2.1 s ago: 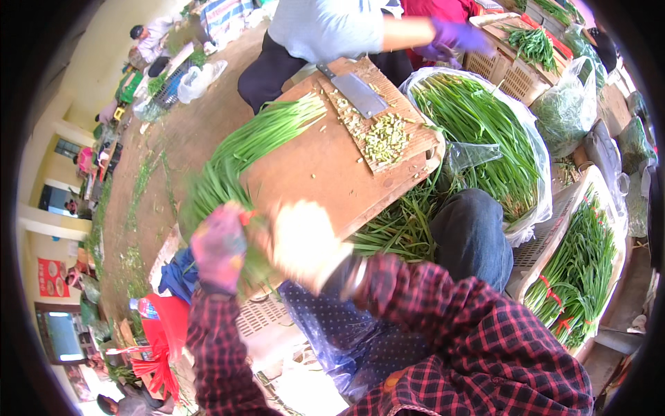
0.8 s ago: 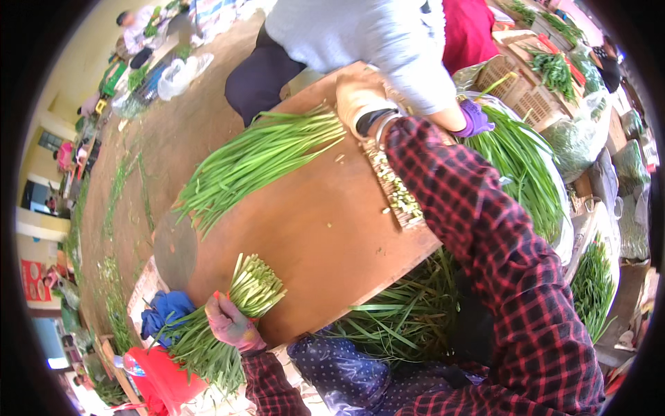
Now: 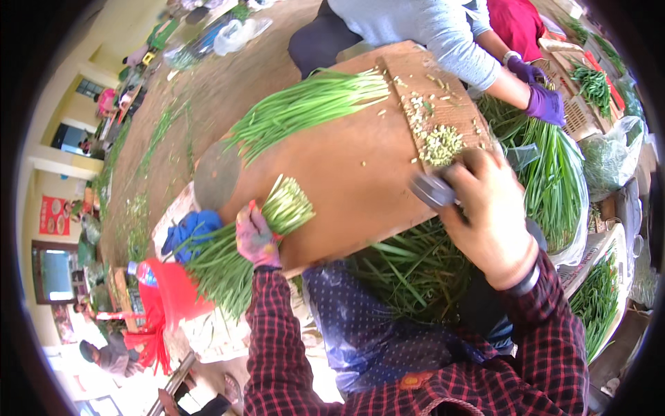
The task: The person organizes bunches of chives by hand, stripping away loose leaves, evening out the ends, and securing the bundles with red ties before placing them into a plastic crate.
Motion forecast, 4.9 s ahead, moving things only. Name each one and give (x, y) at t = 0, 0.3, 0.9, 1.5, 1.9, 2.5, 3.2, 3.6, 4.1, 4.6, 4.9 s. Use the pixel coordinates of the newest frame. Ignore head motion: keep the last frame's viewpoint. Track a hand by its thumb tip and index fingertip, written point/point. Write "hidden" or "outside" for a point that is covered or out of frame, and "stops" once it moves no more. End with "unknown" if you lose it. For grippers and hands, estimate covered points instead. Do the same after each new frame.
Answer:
chive bundle with red tie: (247, 244) (246, 232) (309, 204) (352, 176) (354, 182) (337, 183) (329, 197) (328, 201) (326, 198) (326, 195) (331, 202)
cleaver with dark handle: (434, 190) (469, 242) (468, 230) (469, 178) (457, 172) (428, 133) (433, 96) (432, 87) (439, 91) (438, 85) (434, 91)
left hand: (256, 210)/(251, 206) (278, 226)/(253, 192) (363, 204)/(342, 154) (420, 182)/(405, 144) (424, 184)/(408, 153) (399, 179)/(383, 145) (388, 193)/(372, 152) (390, 194)/(374, 154) (387, 191)/(373, 150) (388, 191)/(372, 151) (401, 217)/(398, 179)
right hand: (447, 198)/(447, 174) (464, 293)/(466, 268) (466, 278)/(488, 243) (471, 227)/(481, 224) (471, 213)/(475, 209) (446, 172)/(446, 169) (451, 101)/(452, 97) (454, 99)/(456, 100) (442, 107)/(439, 95) (424, 117)/(426, 105) (443, 201)/(439, 193)

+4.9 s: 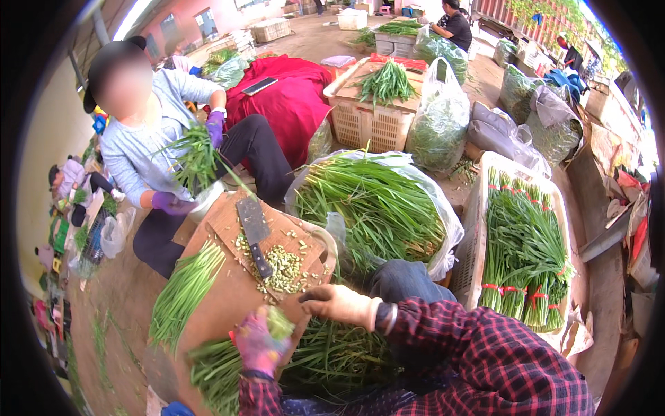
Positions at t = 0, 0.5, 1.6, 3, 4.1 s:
chive bundle with red tie: (237, 356) (279, 361) (286, 361) (301, 363) (299, 361)
left hand: (292, 334)/(269, 312) (321, 401)/(314, 383) (302, 392)/(322, 364) (315, 379)/(329, 359) (314, 377)/(325, 359)
right hand: (307, 306)/(305, 300) (341, 364)/(332, 377) (346, 406)/(337, 386) (365, 402)/(343, 380) (365, 400)/(349, 377)

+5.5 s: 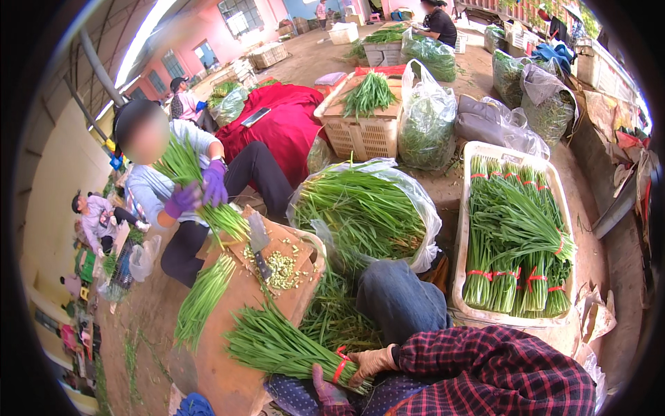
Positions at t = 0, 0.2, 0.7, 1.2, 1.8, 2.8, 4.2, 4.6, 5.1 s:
chive bundle with red tie: (296, 352) (296, 350) (297, 350) (296, 351) (296, 351) (295, 351) (297, 355) (297, 320) (352, 292)
left hand: (311, 367)/(325, 352) (311, 367)/(325, 353) (312, 367)/(325, 353) (311, 366)/(326, 353) (311, 367)/(326, 353) (312, 367)/(324, 353) (289, 371)/(305, 349) (288, 335)/(315, 315) (331, 291)/(356, 285)
right hand: (351, 387)/(343, 368) (352, 386)/(343, 368) (352, 386)/(343, 367) (352, 386)/(343, 367) (352, 387)/(342, 367) (352, 388)/(343, 367) (346, 391)/(330, 367) (350, 381)/(342, 351) (553, 247)/(556, 221)

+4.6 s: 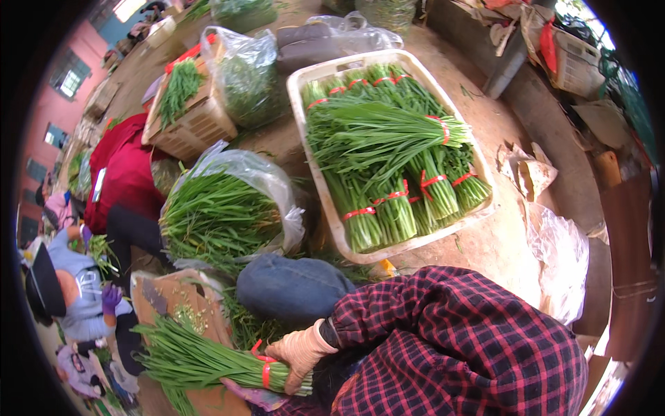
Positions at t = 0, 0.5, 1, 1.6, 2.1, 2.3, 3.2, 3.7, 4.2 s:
chive bundle with red tie: (220, 364) (239, 315) (240, 309) (239, 315) (243, 309) (243, 312) (241, 319) (237, 321) (243, 312)
chive bundle with red tie: (393, 135) (392, 131) (427, 92) (457, 140) (456, 139) (456, 139) (436, 159) (436, 167) (431, 154)
chive bundle with red tie: (428, 175) (428, 175) (428, 175) (428, 175) (411, 171) (406, 171) (407, 179) stops
left hand: (226, 378)/(233, 347) (221, 328)/(238, 306) (220, 333)/(236, 302) (218, 328)/(235, 307) (228, 336)/(239, 308) (227, 331)/(237, 304) (226, 332)/(237, 306) (223, 332)/(235, 306) (230, 330)/(250, 303)
right hand: (295, 391)/(276, 363) (441, 138)/(431, 109) (443, 119)/(445, 116) (445, 163)/(459, 148) (400, 190)/(418, 172) (401, 191)/(418, 173) (435, 185)/(445, 150) (427, 172)/(432, 139) (384, 168)/(377, 133)

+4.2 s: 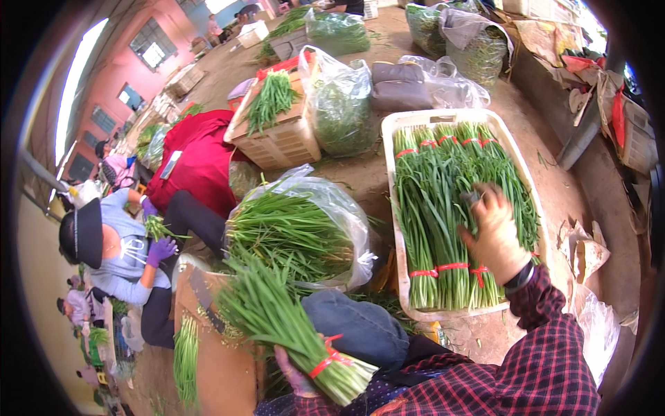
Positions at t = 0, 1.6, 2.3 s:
chive bundle with red tie: (293, 333) (526, 226) (524, 233)
left hand: (276, 345)/(302, 326) (337, 298)/(349, 277) (429, 287)/(416, 267)
right hand: (464, 236)/(465, 202) (522, 242)/(539, 229) (518, 252)/(532, 242)

